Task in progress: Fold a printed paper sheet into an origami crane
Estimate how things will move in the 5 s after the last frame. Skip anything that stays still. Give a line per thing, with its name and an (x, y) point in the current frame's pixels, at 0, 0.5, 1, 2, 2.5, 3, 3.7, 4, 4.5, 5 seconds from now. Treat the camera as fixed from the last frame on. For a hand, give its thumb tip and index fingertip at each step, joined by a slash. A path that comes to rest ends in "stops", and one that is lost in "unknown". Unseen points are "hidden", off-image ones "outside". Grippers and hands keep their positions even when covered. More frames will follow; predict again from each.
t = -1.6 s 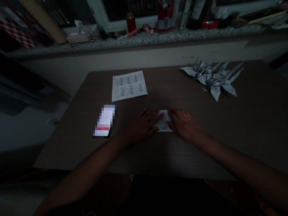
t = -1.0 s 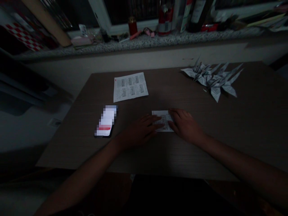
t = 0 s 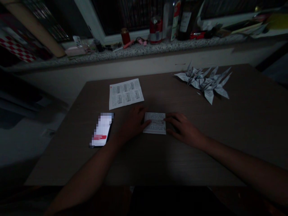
folded printed paper sheet: (155, 123) (155, 124) (159, 133) (159, 131) (157, 126) (155, 120) (159, 120) stops
left hand: (150, 120)/(149, 109) (149, 120)/(152, 115) (158, 128)/(161, 124) (154, 126)/(155, 119) (157, 132)/(157, 125) (154, 132)/(158, 121) (150, 131)/(160, 125) (150, 131)/(160, 124) (152, 132)/(162, 127) (153, 133)/(163, 127)
right hand: (168, 130)/(163, 121) (168, 130)/(163, 121) (166, 128)/(160, 123) (173, 132)/(167, 130) (174, 132)/(163, 126) (170, 135)/(160, 131) (177, 129)/(169, 122) (181, 125)/(173, 123) (171, 117)/(169, 117) (164, 113)/(164, 114)

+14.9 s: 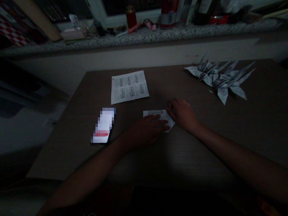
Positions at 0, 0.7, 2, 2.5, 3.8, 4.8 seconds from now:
left hand: (159, 134)/(169, 129) (167, 138)/(172, 127) (166, 139)/(173, 130) stops
right hand: (168, 108)/(169, 108) (173, 117)/(172, 114) (175, 125)/(175, 125) (176, 118)/(176, 120) (171, 125)/(162, 113) (176, 117)/(169, 103)

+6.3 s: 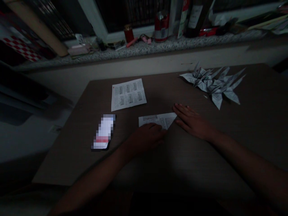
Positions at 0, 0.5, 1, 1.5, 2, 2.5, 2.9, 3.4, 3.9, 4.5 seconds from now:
folded printed paper sheet: (158, 122) (156, 122) (156, 122) (153, 121) (154, 117) (164, 117) (161, 115) (166, 124) stops
left hand: (163, 142)/(166, 132) (162, 138)/(164, 126) (162, 138)/(164, 126) (157, 132)/(160, 126) (156, 130)/(159, 126) (155, 126)/(156, 125) (150, 119)/(145, 118) (155, 128)/(156, 123) (156, 132)/(162, 124) (158, 132)/(161, 126)
right hand: (177, 122)/(173, 107) (173, 132)/(164, 120) (173, 132)/(164, 121) (174, 128)/(167, 121) (175, 130)/(170, 126) (175, 126)/(172, 120) (179, 120)/(177, 117) (177, 119)/(173, 116) (180, 133)/(173, 124) (185, 136)/(179, 135)

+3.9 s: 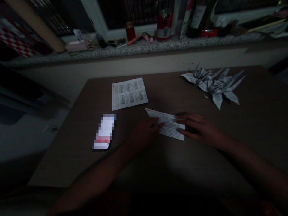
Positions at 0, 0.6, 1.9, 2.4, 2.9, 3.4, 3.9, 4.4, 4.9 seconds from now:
folded printed paper sheet: (168, 125) (167, 124) (163, 121) stops
left hand: (158, 131)/(164, 124) (160, 132)/(163, 125) (161, 135)/(164, 128) (160, 137)/(166, 129) (161, 137)/(166, 129) (160, 136)/(165, 130) (160, 137)/(166, 130) (160, 143)/(167, 136) (161, 142)/(167, 132)
right hand: (182, 133)/(175, 124) (187, 135)/(181, 134) (166, 114)/(168, 115) stops

